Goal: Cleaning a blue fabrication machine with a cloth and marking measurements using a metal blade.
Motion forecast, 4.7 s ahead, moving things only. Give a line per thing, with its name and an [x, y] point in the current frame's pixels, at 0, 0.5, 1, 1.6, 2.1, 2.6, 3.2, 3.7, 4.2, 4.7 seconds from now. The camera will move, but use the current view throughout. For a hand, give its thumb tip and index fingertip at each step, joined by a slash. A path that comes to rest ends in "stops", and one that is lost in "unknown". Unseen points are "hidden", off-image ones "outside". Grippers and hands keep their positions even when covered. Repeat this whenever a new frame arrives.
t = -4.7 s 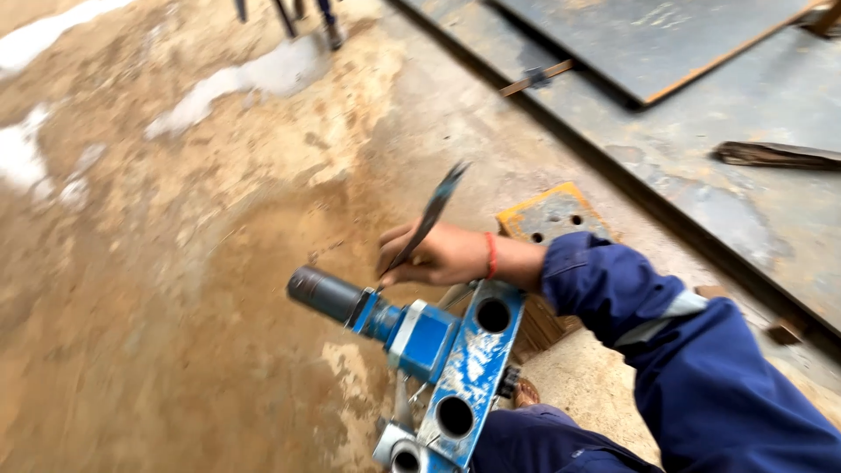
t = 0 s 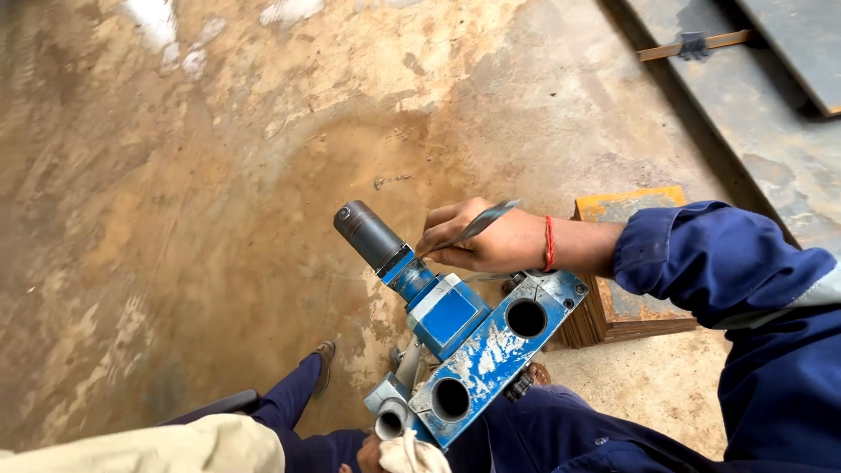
hacksaw blade with light blue end: [470, 229] [473, 225] [552, 295] [542, 333] [524, 357] [520, 373] [545, 363] [549, 352] [548, 350] [497, 395]
dirty off-white cloth: hidden hidden [405, 465] [408, 464] [417, 466] [411, 463] outside [417, 472] outside [419, 463]
right hand: [434, 261]/[422, 257] [430, 246]/[417, 241] [456, 306]/[424, 302] [447, 317]/[417, 307] [439, 317]/[418, 304] [448, 326]/[419, 303] [461, 322]/[430, 299] [456, 304]/[434, 291] [453, 301]/[432, 291] [438, 339]/[401, 330]

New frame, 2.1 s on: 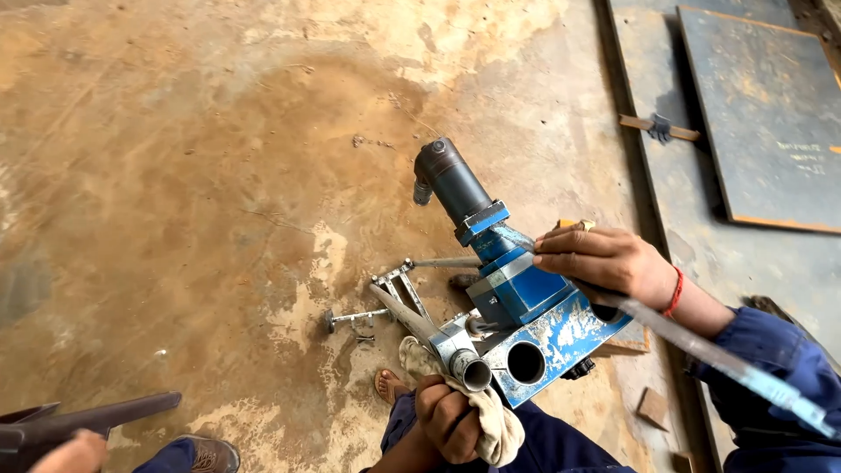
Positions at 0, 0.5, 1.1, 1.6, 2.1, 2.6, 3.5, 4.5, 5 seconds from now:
hacksaw blade with light blue end: [670, 331] [643, 347] [657, 345] [660, 336] [663, 334] [630, 361] [632, 365] [462, 301] [381, 213]
left hand: [501, 427]/[486, 400] [495, 409]/[480, 389] [492, 409]/[477, 393] [497, 415]/[478, 395] [495, 420]/[477, 399] [509, 410]/[490, 400] [523, 429]/[502, 409] [523, 425]/[501, 410] [516, 417]/[495, 411]
right hand: [565, 278]/[541, 260] [563, 290]/[539, 260] [570, 290]/[552, 260] [566, 272]/[555, 253] [565, 269]/[552, 253] [559, 299]/[522, 280] [541, 297]/[508, 284] [474, 273]/[463, 268] [438, 271]/[452, 258]

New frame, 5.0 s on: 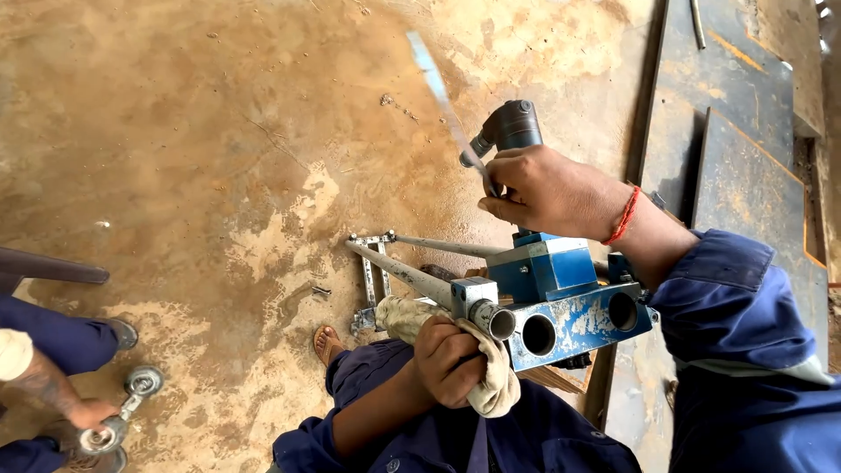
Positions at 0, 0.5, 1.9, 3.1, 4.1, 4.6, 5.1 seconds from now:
hacksaw blade with light blue end: [453, 125] [446, 135] [402, 169] [382, 172] [397, 164] [458, 190] hidden
dirty off-white cloth: [481, 368] [482, 372] [487, 261] [463, 283] [445, 257] [483, 267] [529, 279]
left hand: [508, 365]/[488, 354] [507, 366]/[488, 355] [503, 286]/[493, 251] [483, 274]/[469, 247] [459, 277]/[457, 246] unknown
right hand: [484, 205]/[499, 200] [475, 207]/[500, 200] [472, 217]/[485, 206] [473, 213]/[472, 206] stops

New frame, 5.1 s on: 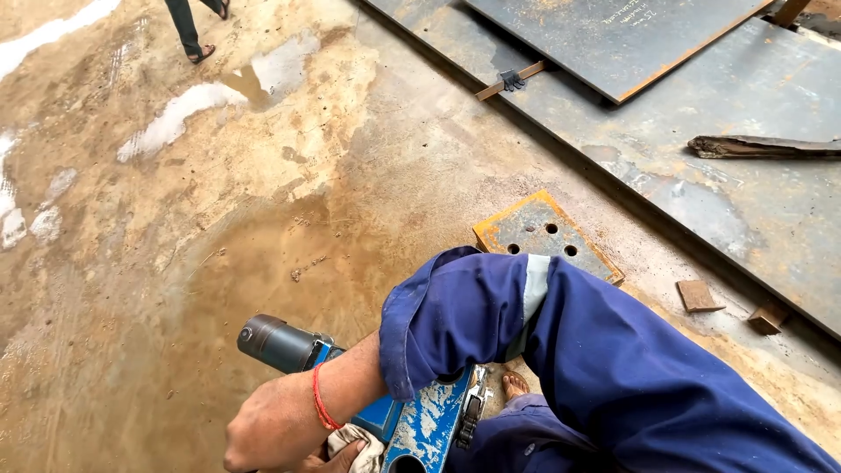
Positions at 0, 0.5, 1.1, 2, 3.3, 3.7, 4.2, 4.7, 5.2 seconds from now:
hacksaw blade with light blue end: hidden hidden outside outside outside outside outside outside [261, 439]
dirty off-white cloth: [348, 454] [361, 449] [364, 453] [367, 455] [380, 460] [381, 457] [369, 466] [373, 467] [386, 396]
right hand: [275, 458]/[266, 451] [281, 460]/[273, 454] [278, 463]/[270, 460] [269, 471]/[269, 451] outside/[268, 453] [281, 472]/[267, 455] outside/[271, 458] [275, 463]/[270, 452] [313, 415]/[312, 395]

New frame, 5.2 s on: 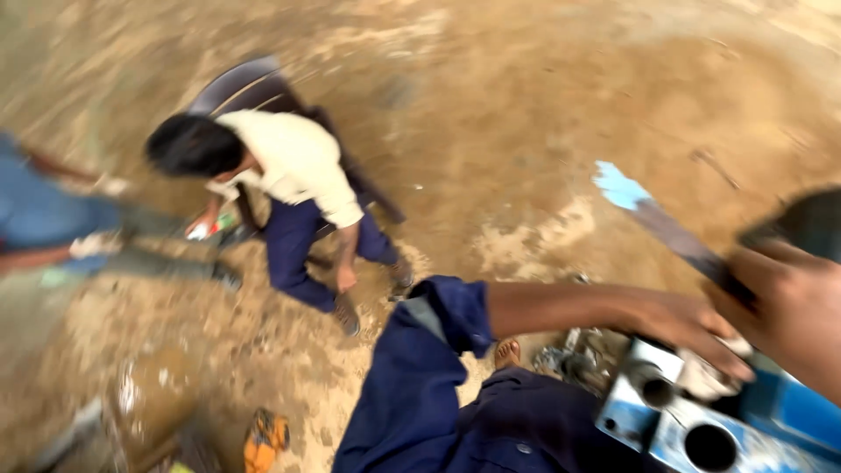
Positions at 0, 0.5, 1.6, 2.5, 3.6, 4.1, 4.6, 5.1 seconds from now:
hacksaw blade with light blue end: [677, 236] [718, 216] [637, 147] [619, 137] hidden hidden hidden [683, 118]
dirty off-white cloth: [710, 372] [730, 360] [633, 322] [638, 312] hidden hidden [794, 307] [701, 301]
left hand: [738, 376]/[724, 365] [758, 372]/[762, 369] [660, 317]/[640, 330] [629, 339]/[622, 321] [779, 344]/[757, 323] [794, 306]/[791, 289] [778, 338]/[762, 316] [693, 329]/[674, 321]
right hand: [708, 294]/[736, 294] [734, 287]/[764, 285] [641, 230]/[677, 232] [625, 217]/[656, 219] unknown

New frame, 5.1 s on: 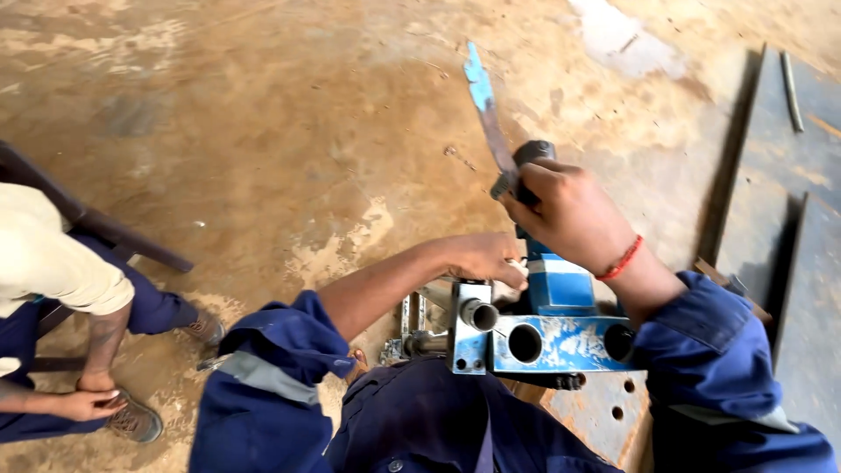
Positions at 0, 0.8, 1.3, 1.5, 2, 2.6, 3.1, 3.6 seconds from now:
hacksaw blade with light blue end: [491, 129] [627, 137] [668, 181] [667, 208] [658, 231] [689, 262] [726, 248] [730, 255]
dirty off-white cloth: [518, 268] [435, 283] [424, 318] [438, 329] [431, 332] [432, 328] stops
left hand: [521, 290]/[505, 290] [437, 266]/[445, 276] [478, 394]/[458, 358] [496, 390]/[486, 368] [494, 382]/[491, 363] [487, 377]/[480, 356] [479, 370]/[468, 345] [479, 371]/[468, 342]
right hand: [505, 203]/[538, 202] [544, 210]/[535, 206] [576, 225]/[567, 223] [579, 233]/[569, 229] [566, 247]/[550, 245] [592, 253]/[589, 248] [591, 239]/[588, 236] [590, 243]/[587, 237]

